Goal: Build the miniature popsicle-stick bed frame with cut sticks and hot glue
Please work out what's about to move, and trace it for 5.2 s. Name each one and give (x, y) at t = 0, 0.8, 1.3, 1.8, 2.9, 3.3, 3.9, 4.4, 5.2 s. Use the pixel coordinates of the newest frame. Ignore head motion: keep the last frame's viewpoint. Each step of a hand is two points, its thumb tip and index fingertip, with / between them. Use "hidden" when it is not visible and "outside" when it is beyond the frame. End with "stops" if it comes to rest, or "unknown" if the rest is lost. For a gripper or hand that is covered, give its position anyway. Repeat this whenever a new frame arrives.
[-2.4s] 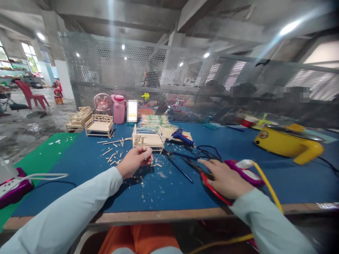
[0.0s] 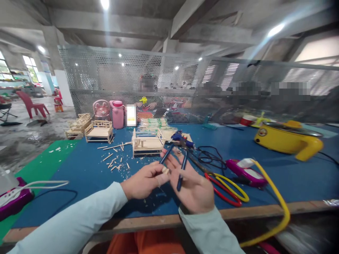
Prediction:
dark blue handled cutting pliers: (177, 155) (168, 163) (168, 164) (164, 169) (174, 163) (181, 162) (165, 162) (166, 167) (167, 169)
small wooden stick: (166, 171) (154, 157) (155, 157) (156, 160) (158, 159) (149, 153) (151, 152) (153, 154) (157, 161)
left hand: (171, 173)/(165, 183) (160, 158)/(154, 166) (158, 159)/(154, 168) (156, 159)/(150, 173) (162, 160)/(160, 166) (154, 153)/(153, 158) (154, 152)/(154, 155) (157, 155)/(156, 160) (161, 162)/(155, 171)
right hand: (177, 164)/(172, 150) (183, 180)/(164, 157) (183, 179)/(167, 159) (176, 180)/(163, 163) (186, 188)/(167, 169) (195, 175)/(188, 152) (174, 184)/(165, 156) (172, 185)/(161, 157) (174, 183)/(162, 159)

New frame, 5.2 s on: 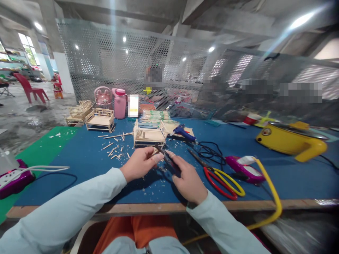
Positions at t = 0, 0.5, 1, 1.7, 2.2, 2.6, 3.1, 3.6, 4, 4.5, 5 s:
red and yellow handled scissors: (212, 173) (212, 173) (212, 173) (212, 173) (212, 173) (212, 173) (212, 177) (227, 204) (188, 166) (175, 138) (183, 148)
dark blue handled cutting pliers: (169, 161) (168, 163) (172, 157) (181, 150) (203, 157) stops
small wooden stick: (159, 152) (158, 152) (157, 148) (154, 150) (146, 139) (149, 142) (148, 145) (155, 159) (156, 150) (152, 145) (150, 134)
left hand: (164, 153)/(156, 162) (162, 151)/(153, 163) (161, 149)/(156, 158) (155, 151)/(156, 153) (147, 137)/(147, 132) (152, 142)/(148, 145) (152, 146)/(153, 144) (156, 155)/(150, 165) (161, 152)/(160, 153) (153, 146)/(153, 151) (151, 135)/(151, 139)
right hand: (174, 174)/(163, 151) (176, 175)/(165, 154) (178, 172)/(168, 150) (178, 155)/(189, 144) (148, 142)/(149, 147) (149, 146)/(151, 152) (218, 178)/(215, 171) (233, 216)/(228, 196) (176, 165)/(180, 154) (154, 144)/(159, 136) (156, 151)/(147, 144)

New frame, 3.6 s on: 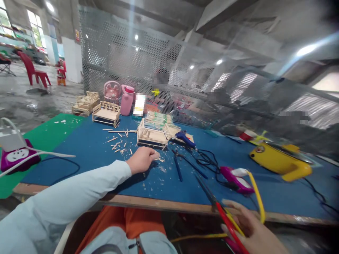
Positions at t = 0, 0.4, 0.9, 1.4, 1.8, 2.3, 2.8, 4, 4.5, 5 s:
red and yellow handled scissors: (220, 208) (197, 167) (197, 140) (215, 149) (219, 151) (217, 149) (226, 148) (209, 152) (210, 151) (196, 154)
small wooden stick: (158, 158) (160, 150) (157, 145) (158, 133) (159, 135) (161, 140) (161, 143) (159, 133) (161, 134) (159, 137)
left hand: (160, 154)/(152, 163) (166, 152)/(163, 153) (158, 146)/(156, 150) (159, 135)/(157, 139) (163, 136)/(155, 142) (162, 140)/(158, 143) (163, 143)/(159, 152) (160, 130)/(153, 143) (160, 132)/(154, 145) (159, 133)/(153, 145)
right hand: (222, 220)/(219, 202) (180, 166)/(183, 157) (160, 144)/(165, 137) (163, 150)/(153, 143) (163, 152)/(154, 144) (162, 145)/(161, 145) (163, 145)/(169, 141) (162, 153)/(154, 143) (165, 151)/(153, 142) (156, 151)/(154, 149)

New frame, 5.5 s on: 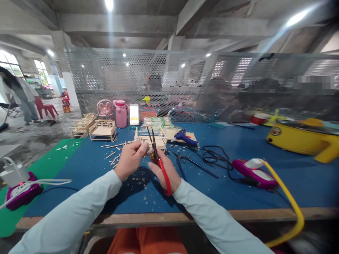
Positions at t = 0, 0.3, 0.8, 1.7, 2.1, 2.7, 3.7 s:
red and yellow handled scissors: (158, 159) (159, 159) (169, 151) (159, 156) (157, 159) stops
small wooden stick: (149, 144) (149, 145) (154, 154) (148, 144) (148, 146) stops
left hand: (148, 143)/(145, 155) (149, 143)/(145, 155) (154, 155)/(150, 163) (149, 142)/(146, 152) (150, 145)/(146, 155) (150, 147)/(145, 156) (149, 148)/(144, 157)
right hand: (149, 163)/(148, 155) (155, 166)/(150, 159) (158, 150)/(158, 148) (150, 158)/(148, 153) (149, 163)/(145, 152) (152, 166)/(144, 153) (150, 166)/(146, 156)

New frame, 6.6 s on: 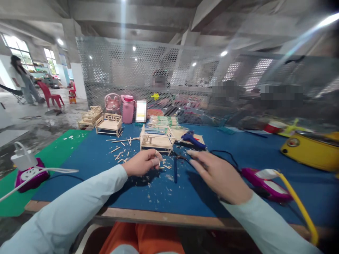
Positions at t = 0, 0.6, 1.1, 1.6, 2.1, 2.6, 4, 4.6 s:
small wooden stick: (159, 158) (153, 148) (158, 146) (156, 142) stops
left hand: (161, 161)/(160, 162) (154, 149)/(153, 148) (146, 142)/(146, 143) (141, 146)/(138, 129) stops
right hand: (191, 161)/(185, 153) (155, 149)/(154, 149) (160, 147)/(159, 147) (158, 142)/(156, 143) stops

